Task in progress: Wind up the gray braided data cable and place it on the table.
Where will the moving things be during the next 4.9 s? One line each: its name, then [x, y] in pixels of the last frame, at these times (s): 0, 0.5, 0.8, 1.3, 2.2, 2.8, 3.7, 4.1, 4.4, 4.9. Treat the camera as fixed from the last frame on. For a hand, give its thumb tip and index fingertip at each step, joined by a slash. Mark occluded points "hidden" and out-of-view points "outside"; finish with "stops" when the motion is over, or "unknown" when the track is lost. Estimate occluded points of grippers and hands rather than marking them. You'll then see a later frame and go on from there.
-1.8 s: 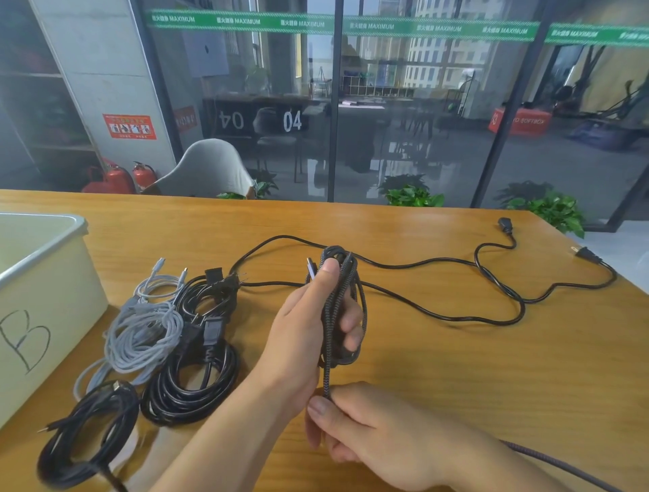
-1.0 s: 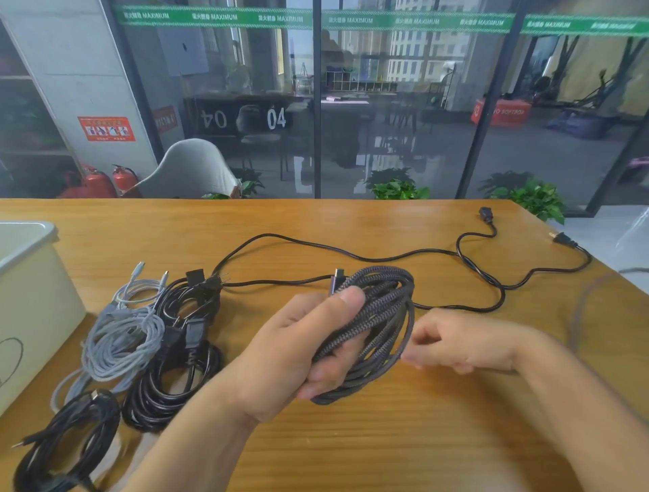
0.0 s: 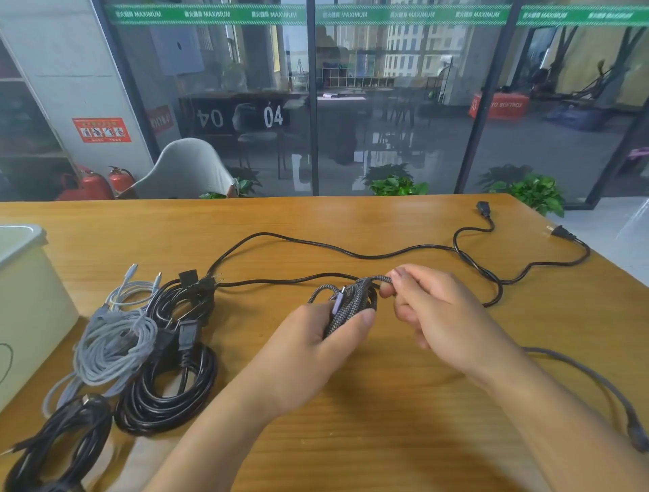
gray braided data cable: [354, 304] [336, 288] [324, 280] [291, 292] [307, 294] [331, 311] [368, 353] [360, 350] [351, 339] [348, 347]
left hand: [370, 313]/[331, 344] [354, 283]/[338, 323] [333, 272]/[323, 315] [303, 266]/[289, 300] [301, 263]/[310, 283] [332, 287]/[314, 329] [375, 337]/[336, 376] [367, 328]/[346, 346] [348, 301]/[336, 298] [346, 287]/[347, 304]
right hand: [394, 267]/[381, 297] [374, 279]/[369, 314] [336, 307]/[331, 323] [285, 375]/[285, 407] [363, 313]/[397, 307] [407, 268]/[389, 268] [405, 256]/[390, 285] [387, 266]/[378, 291] [380, 261]/[348, 282] [357, 276]/[343, 280]

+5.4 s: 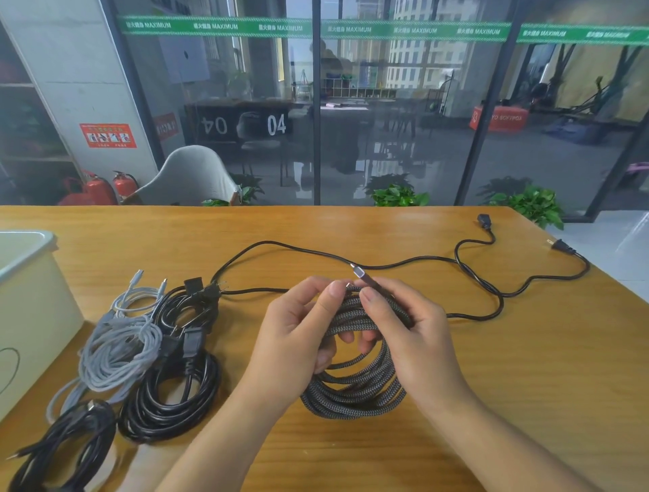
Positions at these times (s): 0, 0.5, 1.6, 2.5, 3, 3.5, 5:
gray braided data cable: [355, 355] [356, 360] [348, 331] [348, 334] [351, 340] [349, 337] [344, 322]
left hand: [333, 285]/[355, 294] [341, 287]/[337, 302] [327, 295]/[331, 266] [326, 294]/[329, 262] [333, 300]/[340, 272] [330, 297]/[337, 270] [316, 282]/[323, 263]
right hand: [366, 290]/[352, 287] [363, 293]/[352, 287] [405, 279]/[388, 280] [364, 339]/[345, 317] [356, 319]/[358, 272] [365, 304]/[373, 279] [438, 255]/[410, 275]

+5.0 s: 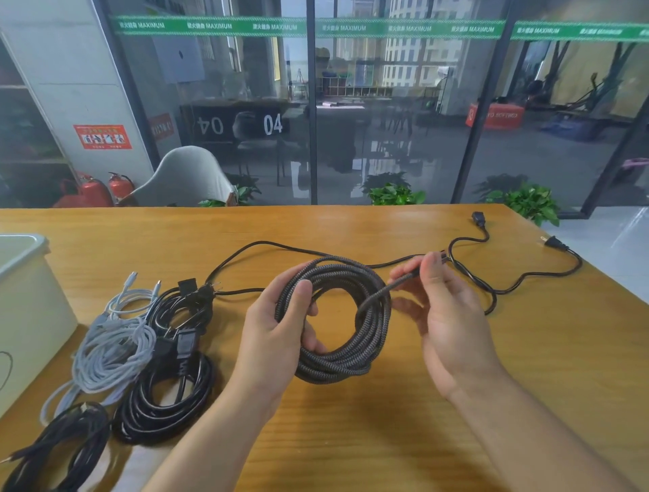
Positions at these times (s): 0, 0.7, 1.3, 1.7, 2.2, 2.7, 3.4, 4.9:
gray braided data cable: [336, 322] [346, 326] [351, 339] [348, 342] [346, 339] [345, 340] [342, 338] [349, 343]
left hand: [308, 282]/[315, 262] [321, 289]/[333, 271] [329, 297]/[344, 275] [328, 297]/[340, 281] [329, 291]/[343, 279] [329, 291]/[343, 279] [318, 283]/[340, 283] [320, 287]/[344, 286]
right hand: [429, 254]/[401, 274] [406, 263]/[398, 295] [394, 294]/[369, 295] [385, 297]/[366, 300] [377, 295]/[360, 279] [372, 299]/[363, 263] [362, 294]/[366, 279] [368, 299]/[370, 281]

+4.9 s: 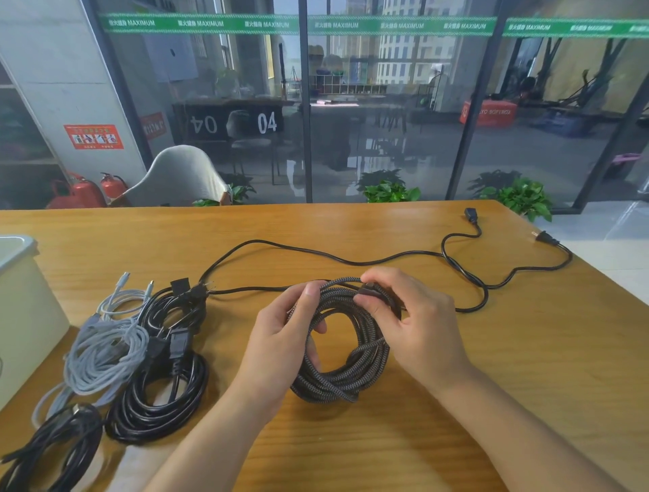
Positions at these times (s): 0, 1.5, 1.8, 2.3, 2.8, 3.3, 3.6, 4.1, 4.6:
gray braided data cable: [342, 340] [344, 336] [345, 332] [349, 313] [350, 305] [326, 335] [328, 338] [325, 336] [266, 324]
left hand: [312, 284]/[336, 283] [319, 312]/[322, 284] [319, 315]/[323, 283] [335, 311]/[320, 274] [307, 286]/[315, 270] [282, 292]/[300, 285] [300, 293]/[309, 268] [317, 346]/[299, 295] [242, 346]/[218, 310]
right hand: [360, 295]/[362, 277] [379, 281]/[361, 272] [381, 275]/[356, 288] [387, 270]/[367, 266] [333, 325]/[340, 278] [344, 314]/[339, 280] [337, 337]/[337, 286] [337, 349]/[341, 292] [262, 346]/[285, 287]

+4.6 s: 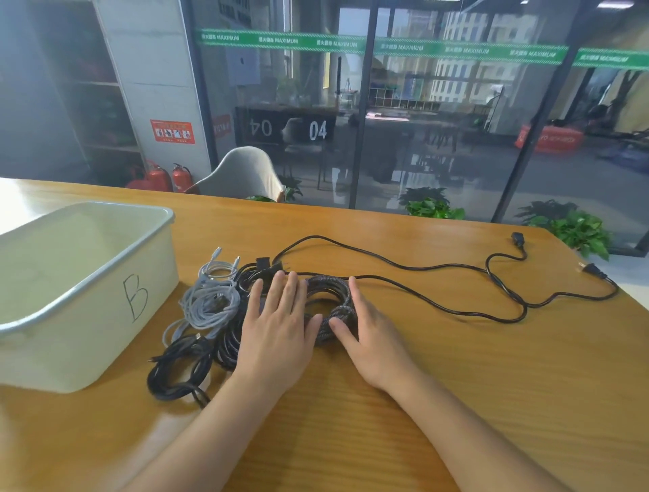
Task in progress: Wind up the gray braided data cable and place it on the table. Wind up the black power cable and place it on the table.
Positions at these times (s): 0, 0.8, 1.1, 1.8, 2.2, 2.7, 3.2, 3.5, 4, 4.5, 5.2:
gray braided data cable: [322, 307] [301, 296] [284, 299] stops
black power cable: [441, 273] [441, 273] [441, 273] [441, 273] [431, 301] [433, 300] [425, 298] [414, 294] [414, 294] [408, 292] [416, 289]
coiled light gray cable: [209, 305] [191, 301] stops
thick coiled black power cord: [231, 343] [212, 333] [233, 329] stops
small coiled black power cord: [253, 278] [241, 272] [246, 274] stops
left hand: [315, 315]/[295, 285] [296, 301]/[281, 269] [364, 304]/[350, 270] [446, 320]/[434, 296] [454, 322]/[437, 298] [448, 337]/[437, 301] [440, 334]/[434, 322] [402, 308]/[395, 299] [456, 351]/[467, 347] [402, 313]/[405, 315] [473, 355]/[468, 353]
right hand: [330, 318]/[350, 275] [317, 301]/[333, 265] [395, 300]/[409, 269] [495, 314]/[502, 293] [490, 325]/[475, 306] [500, 335]/[489, 325] [499, 339]/[466, 331] [482, 337]/[473, 330] [475, 343]/[463, 321] [494, 334]/[476, 313] [486, 336]/[479, 317]

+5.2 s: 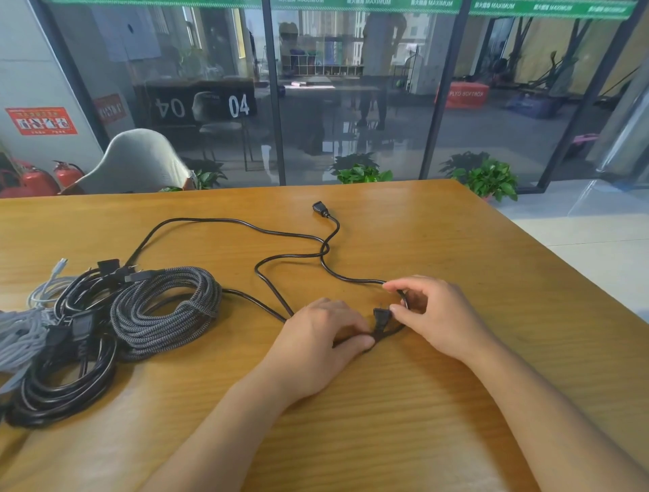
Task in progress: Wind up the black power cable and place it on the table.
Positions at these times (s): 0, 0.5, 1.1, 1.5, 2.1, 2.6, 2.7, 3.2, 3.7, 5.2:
black power cable: [319, 267] [321, 265] [328, 271] [331, 271] [330, 271] [334, 263] [337, 263] [336, 260] [341, 262] [347, 291]
left hand: [372, 335]/[369, 333] [355, 307]/[359, 326] [373, 338]/[363, 333] [387, 360]/[372, 340] [380, 349]/[367, 330] [378, 349]/[351, 271] [377, 350]/[356, 285] [375, 346]/[362, 301] [371, 342]/[362, 301] [333, 343]/[344, 309]
right hand: [391, 307]/[381, 288] [392, 309]/[377, 291] [398, 346]/[369, 333] [387, 353]/[376, 346] [375, 351]/[361, 326] [427, 275]/[445, 272] [434, 290]/[450, 281] [370, 311]/[356, 298] [389, 290]/[382, 266] [353, 274]/[363, 273]

